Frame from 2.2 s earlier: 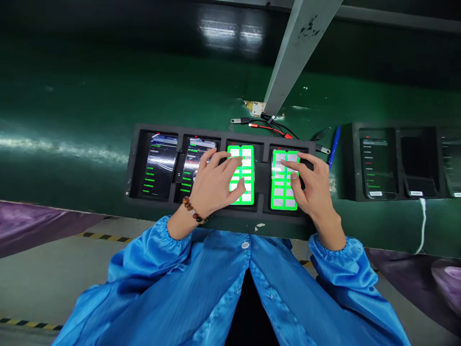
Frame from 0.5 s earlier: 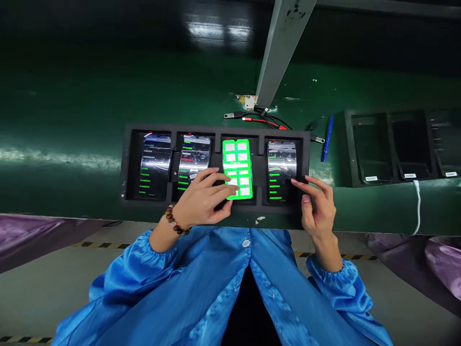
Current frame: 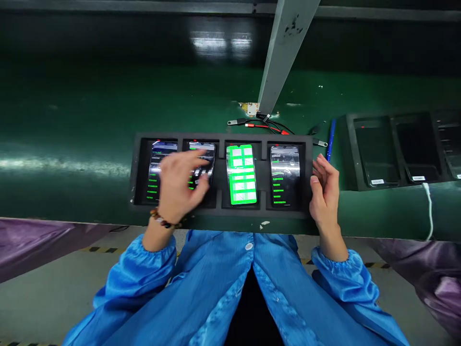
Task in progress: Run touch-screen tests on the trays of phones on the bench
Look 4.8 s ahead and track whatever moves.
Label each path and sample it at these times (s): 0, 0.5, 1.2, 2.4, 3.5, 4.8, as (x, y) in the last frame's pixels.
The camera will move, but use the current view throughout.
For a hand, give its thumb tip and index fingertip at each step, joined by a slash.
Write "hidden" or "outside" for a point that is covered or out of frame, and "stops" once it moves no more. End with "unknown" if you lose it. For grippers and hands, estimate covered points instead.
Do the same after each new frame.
black foam tray with four slots: (222, 176) (211, 185) (227, 176) (233, 168) stops
black smartphone: (285, 177) (277, 184) (299, 167) stops
black smartphone with white stickers: (200, 171) (185, 182) (214, 170) stops
black smartphone: (161, 169) (145, 181) (176, 168) stops
black smartphone: (241, 175) (229, 183) (257, 168) stops
left hand: (202, 176)/(205, 164) (124, 181)/(114, 173) (164, 178)/(161, 169) (207, 184)/(212, 165) (203, 178)/(210, 162) (206, 184)/(215, 175)
right hand: (312, 179)/(317, 160) (305, 190)/(309, 168) (313, 186)/(299, 178) (318, 170)/(306, 159) (324, 176)/(311, 166) (270, 174)/(259, 162)

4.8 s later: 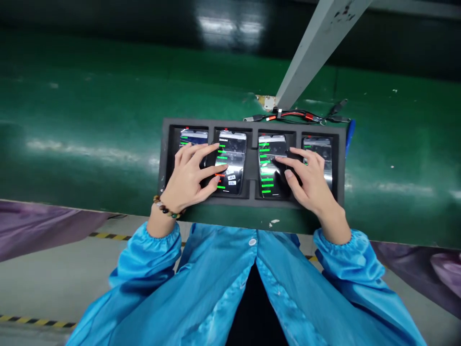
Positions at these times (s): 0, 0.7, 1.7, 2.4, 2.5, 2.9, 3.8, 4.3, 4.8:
left hand: (219, 178)/(228, 169) (213, 180)/(223, 171) (189, 166)/(197, 153) (181, 159)/(186, 145) (179, 159)/(182, 141) (176, 158)/(185, 153) (176, 160)/(176, 140) (174, 162)/(183, 152) (176, 174)/(184, 167)
right hand: (287, 172)/(275, 159) (288, 179)/(274, 171) (282, 184)/(272, 169) (245, 177)/(234, 163) (245, 177)/(234, 162) (246, 179)/(233, 169) (249, 177)/(238, 163) (256, 182)/(245, 168) (351, 175)/(355, 159)

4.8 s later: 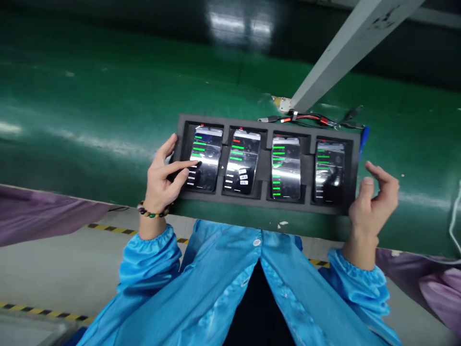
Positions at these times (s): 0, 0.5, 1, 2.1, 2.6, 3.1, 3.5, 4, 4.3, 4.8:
left hand: (190, 171)/(197, 165) (189, 167)/(197, 161) (189, 167)/(196, 161) (188, 169)/(194, 159) (188, 167)/(194, 160) (195, 166)/(195, 151) (206, 165)/(203, 148) (205, 166)/(205, 150) (204, 167)/(205, 152) (201, 162)/(202, 147)
right hand: (365, 182)/(369, 167) (303, 175)/(296, 159) (302, 182)/(293, 169) (309, 180)/(299, 164) (353, 189)/(342, 177) (352, 188)/(342, 175) (349, 185)/(339, 174) (301, 180)/(290, 166) (256, 177)/(243, 164) (348, 161)/(343, 147)

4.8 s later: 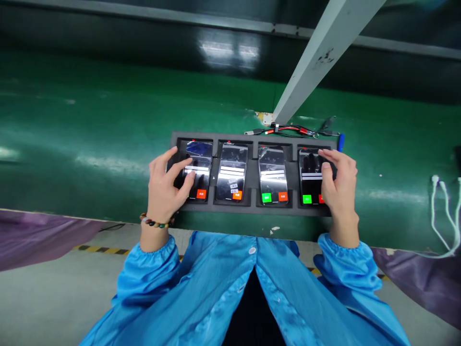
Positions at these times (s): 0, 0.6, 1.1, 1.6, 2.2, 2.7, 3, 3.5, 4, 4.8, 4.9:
black smartphone: (313, 177) (313, 176) (322, 177) (314, 178) stops
left hand: (192, 174)/(193, 160) (205, 150)/(199, 146) (192, 143)/(189, 145) (240, 156)/(235, 146) (243, 152)/(233, 144) (238, 157)/(235, 144) (235, 165)/(232, 144) (226, 144)/(220, 147) (231, 153)/(229, 145) (191, 181)/(194, 172) (192, 182)/(194, 172)
right hand: (327, 165)/(321, 152) (314, 153)/(309, 150) (343, 157)/(336, 151) (283, 158)/(279, 151) (267, 154)/(266, 150) (274, 153)/(268, 149) (275, 152)/(269, 149) (275, 150)/(269, 149) (279, 155)/(274, 147) (247, 188)/(237, 179) (259, 187)/(249, 178)

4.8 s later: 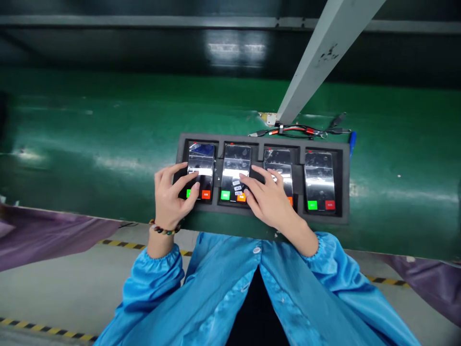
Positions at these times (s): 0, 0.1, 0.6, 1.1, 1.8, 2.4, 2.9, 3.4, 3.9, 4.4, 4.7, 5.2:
left hand: (195, 185)/(197, 175) (196, 186)/(198, 176) (182, 178)/(176, 162) (186, 188)/(176, 167) (188, 170)/(178, 151) (194, 177)/(189, 160) (187, 173)/(181, 158) (185, 174)/(182, 158) (194, 178)/(183, 159) (198, 166)/(186, 144) (226, 162)/(207, 133) (215, 157)/(212, 134)
right hand: (249, 191)/(240, 182) (262, 191)/(251, 181) (325, 217)/(316, 205) (231, 214)/(219, 207) (337, 202)/(322, 192) (297, 196)/(285, 187) (295, 195)/(284, 185) (265, 195)/(255, 183) (274, 192)/(264, 181) (337, 172)/(340, 158) (333, 173)/(334, 163) (340, 172)/(335, 170)

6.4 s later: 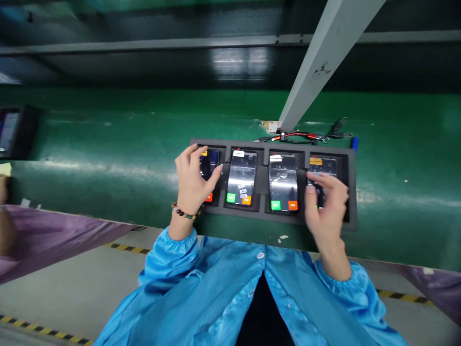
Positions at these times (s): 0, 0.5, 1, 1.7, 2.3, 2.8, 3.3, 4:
black foam tray with four slots: (264, 183) (264, 183) (264, 183) (264, 183) (265, 175) (266, 172) (267, 169) (267, 168)
left hand: (224, 170)/(210, 149) (263, 168)/(261, 138) (253, 163)/(260, 142) (255, 166)/(261, 146) (205, 164)/(194, 148) (208, 161)/(199, 145) (203, 157)/(197, 146) (202, 160)/(201, 149)
right hand: (310, 190)/(312, 176) (289, 173)/(292, 163) (291, 176)/(294, 169) (290, 182)/(296, 173) (356, 190)/(350, 175) (340, 202)/(329, 194) (322, 200)/(313, 192) (298, 191)/(291, 180)

